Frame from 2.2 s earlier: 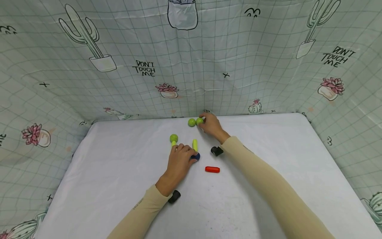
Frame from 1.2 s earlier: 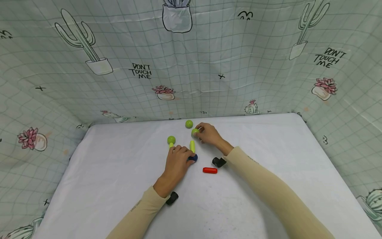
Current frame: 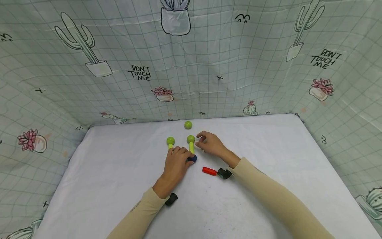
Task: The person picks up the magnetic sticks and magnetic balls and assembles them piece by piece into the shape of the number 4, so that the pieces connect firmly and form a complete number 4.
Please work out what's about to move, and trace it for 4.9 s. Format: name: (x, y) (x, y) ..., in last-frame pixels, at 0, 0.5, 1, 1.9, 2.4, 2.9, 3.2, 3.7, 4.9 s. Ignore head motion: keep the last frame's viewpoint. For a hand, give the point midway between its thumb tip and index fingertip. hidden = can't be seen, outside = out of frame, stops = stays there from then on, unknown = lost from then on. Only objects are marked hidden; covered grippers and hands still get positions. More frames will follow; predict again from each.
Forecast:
red magnetic stick: (209, 171) (209, 171) (209, 171) (202, 170) (196, 170) stops
right hand: (198, 140) (206, 158) (208, 170) (201, 167) (197, 166) (197, 166) (196, 166) (202, 151) (194, 123)

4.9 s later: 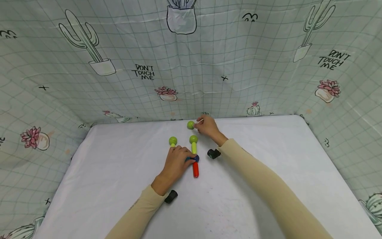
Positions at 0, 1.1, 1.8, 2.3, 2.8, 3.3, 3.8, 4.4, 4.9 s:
green magnetic ball: (191, 125) (191, 124) (202, 136) (205, 151) (207, 167) (204, 181) (201, 183) (198, 182) (196, 182)
right hand: (197, 123) (192, 123) (204, 135) (206, 149) (208, 166) (205, 179) (202, 181) (201, 180) (199, 180)

